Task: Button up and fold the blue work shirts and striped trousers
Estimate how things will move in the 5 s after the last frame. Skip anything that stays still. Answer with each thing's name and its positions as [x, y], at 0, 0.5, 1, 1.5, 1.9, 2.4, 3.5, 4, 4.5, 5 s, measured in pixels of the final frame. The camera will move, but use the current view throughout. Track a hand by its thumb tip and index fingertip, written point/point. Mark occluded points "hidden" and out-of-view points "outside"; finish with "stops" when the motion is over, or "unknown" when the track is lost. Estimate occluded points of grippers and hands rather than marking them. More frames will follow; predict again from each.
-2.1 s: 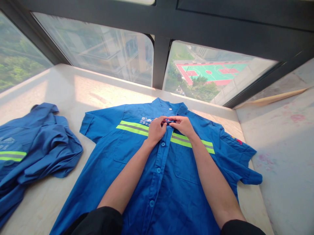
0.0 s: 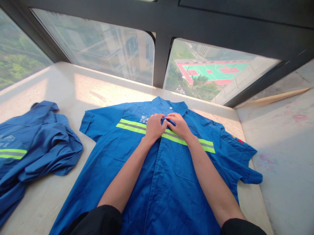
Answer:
bright blue work shirt with yellow stripes: [160, 167] [160, 167] [160, 168] [158, 168] [157, 170] [157, 172] [158, 184] [159, 184] [157, 186] [155, 181]
left hand: [163, 120]/[165, 118] [165, 121]/[164, 114] [168, 123]/[162, 113] [168, 122]/[163, 112] [158, 119]/[158, 112] [126, 127]/[121, 117] [96, 118]/[89, 122] [93, 113]/[93, 112] [108, 117]/[118, 110] [121, 131]/[123, 123]
right hand: [166, 122]/[164, 119] [177, 115]/[177, 109] [173, 119]/[178, 111] [172, 118]/[177, 110] [182, 115]/[179, 113] [175, 151]/[178, 139] [140, 166]/[143, 150] [136, 165]/[138, 151] [111, 145]/[113, 135] [142, 126]/[140, 130]

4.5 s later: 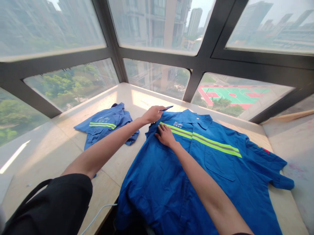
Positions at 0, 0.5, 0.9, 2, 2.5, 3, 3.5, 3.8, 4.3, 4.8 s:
bright blue work shirt with yellow stripes: [188, 167] [187, 164] [187, 165] [186, 161] [186, 163] [187, 165] [186, 165] [187, 165] [186, 168] [186, 169]
left hand: [161, 112]/[167, 110] [165, 124]/[165, 119] [161, 118]/[158, 122] [165, 113]/[161, 114] [150, 132]/[147, 133] [146, 135]/[146, 138] [144, 133]/[146, 132] [147, 135]/[145, 134] [144, 146]/[140, 147] [144, 153]/[135, 149]
right hand: [155, 133]/[156, 128] [180, 122]/[177, 125] [170, 131]/[175, 132] [171, 131]/[174, 133] [171, 127]/[172, 126] [161, 141]/[161, 137] [166, 152]/[164, 140] [166, 150]/[165, 139] stops

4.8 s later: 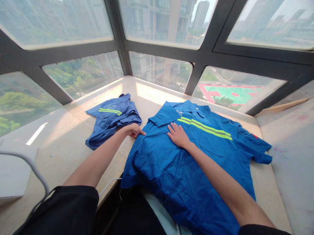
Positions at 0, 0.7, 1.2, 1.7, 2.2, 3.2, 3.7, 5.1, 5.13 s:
bright blue work shirt with yellow stripes: [184, 149] [184, 151] [184, 154] [185, 155] [185, 155] [186, 157] [185, 158] [182, 145] [182, 145]
left hand: [148, 135]/[140, 132] [142, 147]/[138, 143] [138, 150]/[135, 152] [132, 160]/[126, 155] [127, 167]/[123, 161] [125, 167]/[123, 166] [123, 169]/[120, 167] [170, 116]/[168, 109] [170, 116]/[168, 109]

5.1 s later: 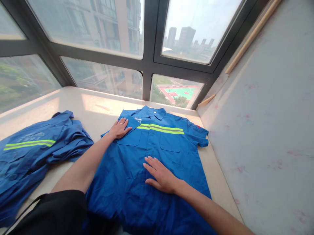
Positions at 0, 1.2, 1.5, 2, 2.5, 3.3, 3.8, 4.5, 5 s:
bright blue work shirt with yellow stripes: [148, 155] [143, 151] stops
left hand: [130, 127]/[127, 120] [181, 138]/[174, 124] [182, 138]/[180, 126] [185, 144]/[188, 142] [187, 146]/[191, 142] [187, 146]/[192, 142] [186, 146]/[191, 142] [185, 127]/[181, 121] [173, 116]/[172, 117]
right hand: [146, 183]/[142, 165] [199, 123]/[200, 125] [199, 118]/[200, 120] [199, 129]/[200, 127] [195, 136]/[198, 133] [197, 136]/[198, 133] unknown

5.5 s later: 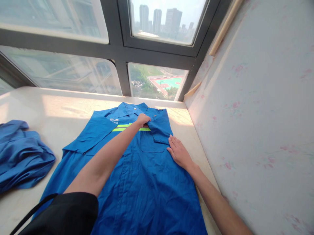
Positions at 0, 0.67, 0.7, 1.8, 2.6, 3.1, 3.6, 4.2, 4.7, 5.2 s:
right hand: [168, 148]/[167, 138] [167, 150]/[166, 138] [167, 150]/[166, 138] [161, 143]/[159, 143] [162, 148]/[166, 137] [161, 149]/[167, 137] [162, 151]/[169, 139] [162, 151]/[169, 139] [168, 150]/[169, 139] [164, 147]/[170, 137]

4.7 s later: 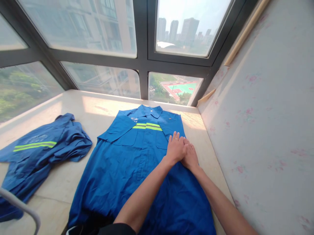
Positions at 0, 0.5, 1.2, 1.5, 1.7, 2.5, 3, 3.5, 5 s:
bright blue work shirt with yellow stripes: [144, 150] [145, 153] [148, 146] [148, 148] [148, 150] [145, 155] [148, 156] [148, 156] [145, 153]
left hand: [186, 144]/[182, 138] [148, 162]/[141, 150] [151, 157]/[146, 145] [156, 174]/[153, 159] [154, 184]/[152, 167] [72, 203]/[75, 194] [77, 213]/[75, 218] [77, 225]/[75, 211] [110, 221]/[119, 216]
right hand: [179, 149]/[181, 139] [176, 147]/[182, 139] [177, 141]/[183, 134] [155, 163]/[155, 150] [157, 168]/[155, 155] [168, 176]/[164, 162] [185, 195]/[181, 177] [176, 216]/[172, 194] [175, 233]/[167, 231]

